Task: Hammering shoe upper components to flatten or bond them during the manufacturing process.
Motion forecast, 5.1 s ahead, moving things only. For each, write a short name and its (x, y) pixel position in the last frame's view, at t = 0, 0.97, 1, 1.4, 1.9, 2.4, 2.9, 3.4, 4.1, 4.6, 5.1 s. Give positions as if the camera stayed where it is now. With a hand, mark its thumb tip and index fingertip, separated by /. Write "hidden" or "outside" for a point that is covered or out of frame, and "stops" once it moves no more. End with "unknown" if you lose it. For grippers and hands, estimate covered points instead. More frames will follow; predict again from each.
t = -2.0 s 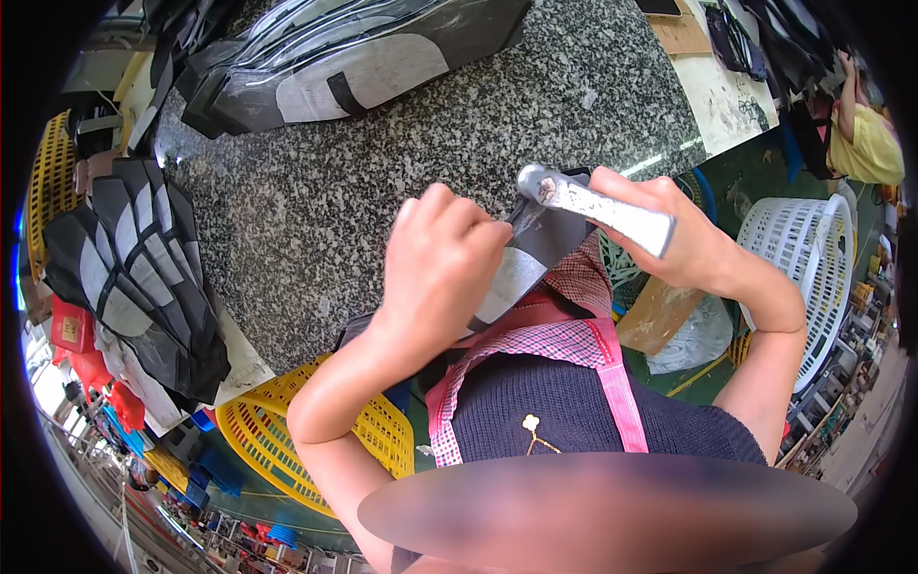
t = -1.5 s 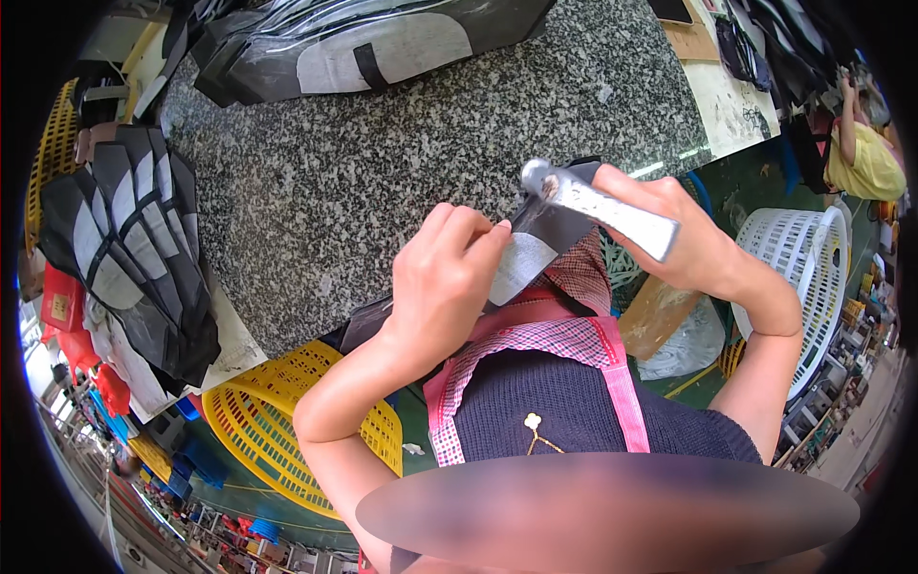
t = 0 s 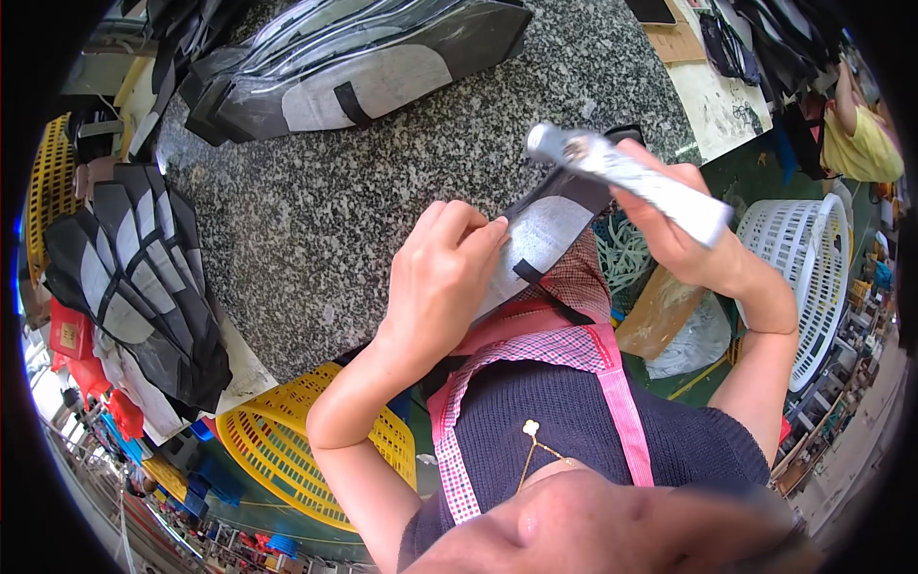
metal hammer with wooden handle: (624, 175) (562, 226) (564, 230) (542, 263) (572, 220) (571, 228) (538, 275) (528, 247) (535, 266) (500, 253) (680, 25)
black and grey shoe upper piece: (524, 258) (508, 274) (506, 275) (508, 274) (553, 204) (553, 207) (553, 210) (534, 209) (533, 214) (520, 209) (172, 263)
left hand: (499, 243)/(501, 223) (461, 288)/(459, 267) (460, 291)/(459, 268) (446, 308)/(449, 284) (487, 238)/(487, 218) (471, 265)/(475, 243) (456, 276)/(453, 257) (450, 284)/(437, 275) (450, 296)/(446, 281) (518, 295)/(520, 261) (210, 309)/(191, 283)
right hand: (614, 200)/(600, 178) (553, 266)/(534, 237) (554, 272)/(533, 242) (539, 285)/(527, 257) (583, 234)/(585, 211) (574, 253)/(585, 223) (556, 275)/(553, 254) (542, 281)/(531, 256) (529, 278)/(521, 256) (526, 262)/(510, 240) (715, 57)/(675, 81)

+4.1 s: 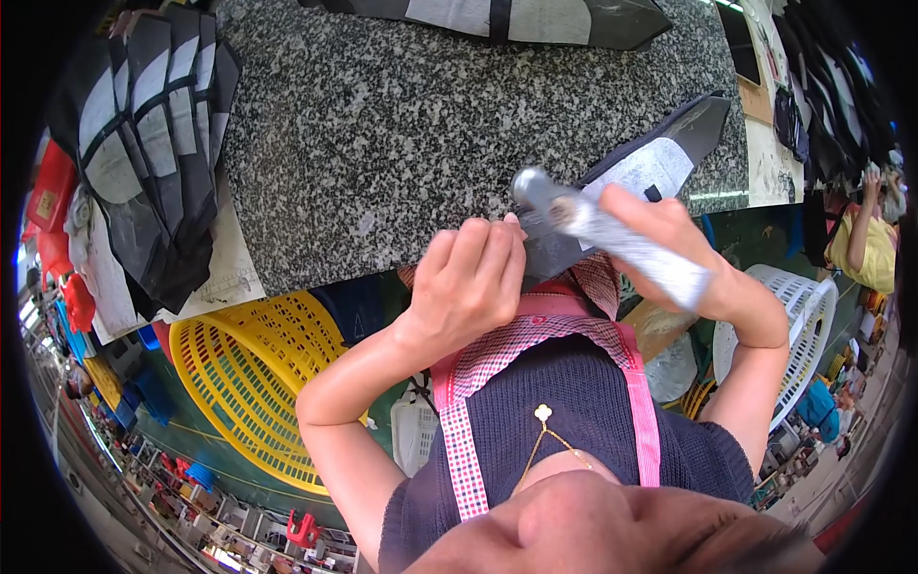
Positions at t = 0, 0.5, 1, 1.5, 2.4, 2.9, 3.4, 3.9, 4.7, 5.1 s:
metal hammer with wooden handle: (610, 237) (570, 215) (783, 91) outside (683, 196) (691, 188) (660, 198) (681, 203) (633, 222) (650, 229)
black and grey shoe upper piece: (628, 187) (613, 179) (189, 120) (225, 76) stops
black and grey shoe upper piece: (499, 14) (499, 14) (499, 14) (476, 10) (507, 238) (493, 236) (491, 242) (512, 250) (508, 265) (520, 260)
left hand: (503, 244)/(506, 226) (565, 265)/(582, 231) (214, 184)/(205, 146) (588, 22)/outside (584, 192)/(594, 154) (587, 172)/(595, 161) (579, 176)/(583, 162) (568, 194)/(584, 175) (545, 214)/(549, 198) (527, 228)/(555, 209)
right hand: (599, 247)/(599, 222) (593, 233)/(584, 206) (801, 126)/(761, 130) outside/(633, 1) (686, 210)/(665, 191) (695, 206)/(681, 196) (671, 214)/(664, 192) (668, 226)/(663, 192) (641, 232)/(648, 210) (643, 239)/(640, 217)

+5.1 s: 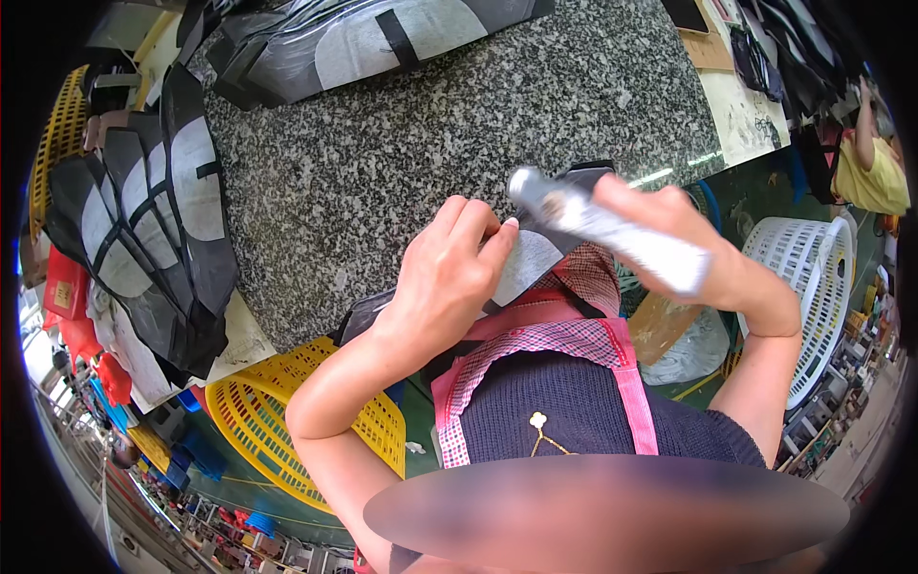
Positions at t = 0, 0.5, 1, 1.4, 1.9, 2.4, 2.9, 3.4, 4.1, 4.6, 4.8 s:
metal hammer with wooden handle: (605, 227) (635, 155) (626, 171) (661, 165) (619, 205) (582, 208) (570, 265) (608, 164) (590, 201) (617, 161) (597, 149)
black and grey shoe upper piece: (495, 281) (539, 226) (547, 230) (542, 233) (541, 241) (538, 243) (545, 235) (584, 167) (582, 171) (569, 197) (560, 183)
left hand: (487, 253)/(508, 229) (541, 182)/(540, 165) (527, 215)/(533, 186) (520, 215)/(533, 191) (498, 253)/(508, 219) (493, 258)/(489, 241) (481, 285)/(485, 262) (519, 214)/(515, 204) (488, 221)/(488, 207) (504, 222)/(491, 217) (509, 220)/(491, 212)
right hand: (600, 239)/(593, 217) (631, 179)/(640, 167) (638, 194)/(638, 179) (642, 196)/(636, 174) (606, 233)/(597, 198) (583, 235)/(582, 218) (572, 259)/(567, 236) (617, 197)/(613, 172) (606, 225)/(595, 194) (612, 191)/(601, 154) (606, 182)/(600, 146)

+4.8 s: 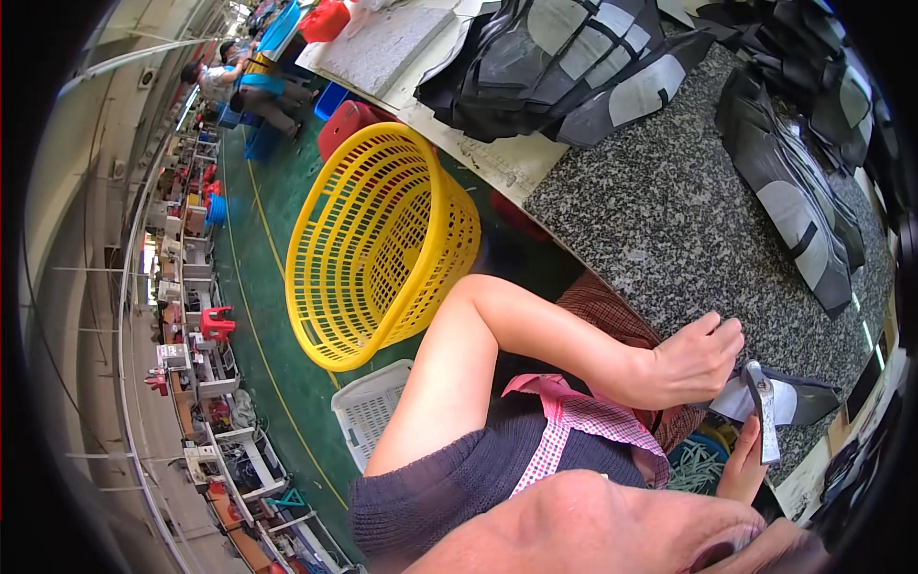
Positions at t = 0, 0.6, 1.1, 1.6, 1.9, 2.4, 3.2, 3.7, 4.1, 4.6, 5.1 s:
metal hammer with wooden handle: (763, 408) (755, 415) (746, 420) (746, 420) (743, 420) (746, 418) (745, 414) (755, 412) stops
left hand: (714, 374)/(714, 358) (719, 384)/(725, 374) (717, 372)/(730, 359) (694, 352)/(714, 353) (689, 348)/(704, 348) (722, 353)/(737, 357) (698, 342)/(710, 346) (745, 347)/(764, 355) (718, 345)/(735, 349) (710, 318)/(723, 330) (723, 349)/(741, 347)
right hand: (747, 427)/(762, 408) (737, 426)/(751, 406) (737, 435)/(749, 423) (737, 435)/(752, 425) (736, 432)/(750, 421) (739, 427)/(748, 422) (740, 422)/(750, 418) stops

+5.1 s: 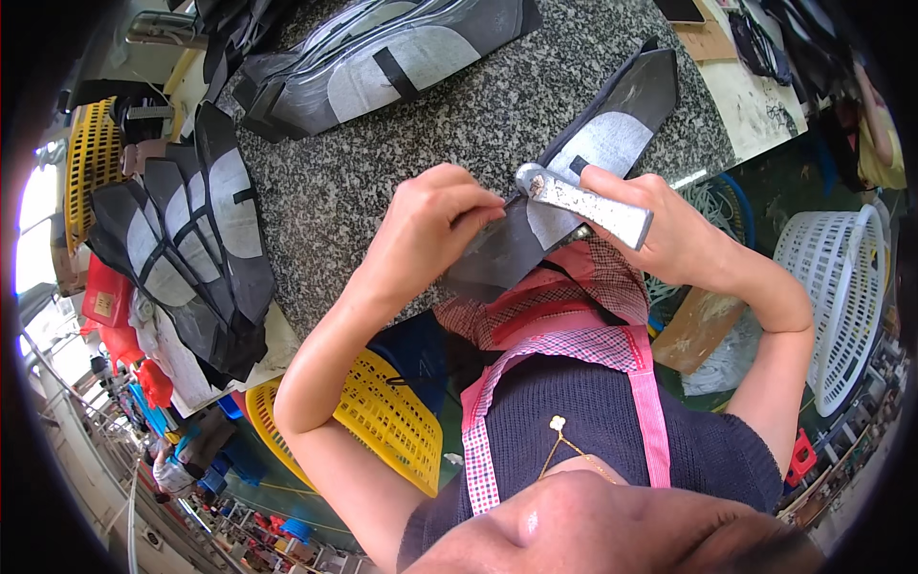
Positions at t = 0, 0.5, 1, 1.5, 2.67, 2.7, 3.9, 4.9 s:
metal hammer with wooden handle: (582, 202) (589, 181) (553, 247) (550, 216) (523, 231) (526, 234) outside outside
black and grey shoe upper piece: (581, 172) (571, 179) (561, 176) (554, 171) (544, 174) (543, 174) (199, 215) (199, 215)
black and grey shoe upper piece: (396, 73) (396, 73) (396, 73) (396, 73) (396, 73) (396, 73) (388, 65) (218, 212)
left hand: (492, 220)/(498, 195) (493, 234)/(495, 213) (474, 246)/(482, 221) (475, 255)/(457, 243) (529, 282)/(512, 254) (538, 284)/(516, 253) (400, 71)/(387, 44) (202, 237)/(197, 213)
right hand: (588, 218)/(591, 196) (585, 206)/(588, 181) (575, 248)/(569, 223) (561, 240)/(557, 227) (533, 243)/(542, 221) (530, 244)/(539, 221) outside outside

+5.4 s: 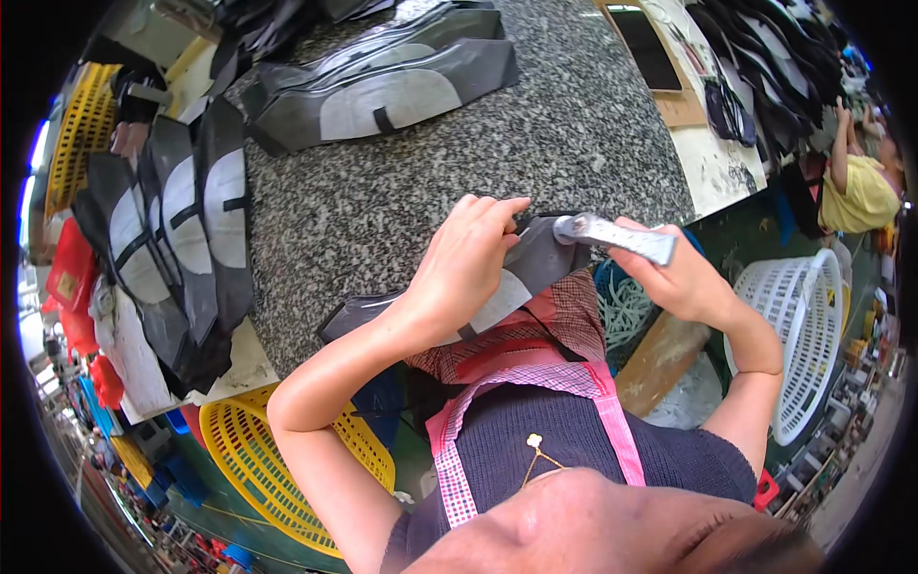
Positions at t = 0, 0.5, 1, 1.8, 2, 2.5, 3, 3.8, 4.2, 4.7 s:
metal hammer with wooden handle: (614, 237) (637, 209) (593, 232) (586, 263) (575, 254) (572, 274) (606, 216) (586, 249) (578, 256) (577, 250)
black and grey shoe upper piece: (466, 311) (466, 314) (461, 314) (477, 334) (471, 335) (471, 340) (525, 280) (521, 288) stops
left hand: (512, 239)/(528, 201) (518, 243)/(529, 229) (510, 247)/(507, 238) (501, 281)/(511, 265) (491, 291)/(499, 280) (470, 312)/(483, 293) (531, 238)/(528, 223) (502, 265)/(505, 251) (491, 287)/(503, 265) (485, 298)/(481, 280)
right hand: (616, 254)/(613, 248) (628, 229)/(632, 229) (598, 249)/(601, 237) (580, 274)/(580, 256) (579, 273)/(581, 253) (564, 289)/(571, 269) (603, 234)/(609, 223) (591, 260)/(599, 247) (590, 262)/(587, 250) (573, 274)/(571, 258)

